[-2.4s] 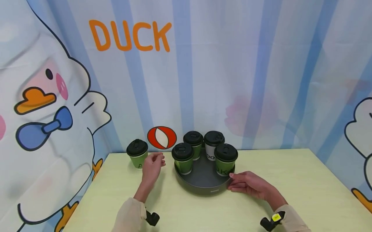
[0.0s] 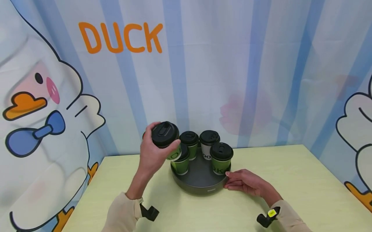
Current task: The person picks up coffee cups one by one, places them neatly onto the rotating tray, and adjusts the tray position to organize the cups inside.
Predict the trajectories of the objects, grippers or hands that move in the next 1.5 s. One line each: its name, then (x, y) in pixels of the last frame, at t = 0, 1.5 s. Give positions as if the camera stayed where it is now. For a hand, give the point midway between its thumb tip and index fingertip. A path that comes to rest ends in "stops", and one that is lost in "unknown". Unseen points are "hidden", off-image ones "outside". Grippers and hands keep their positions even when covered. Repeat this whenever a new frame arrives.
green coffee cup with black lid: (167, 140) (204, 169)
left hand: (171, 131) (204, 158)

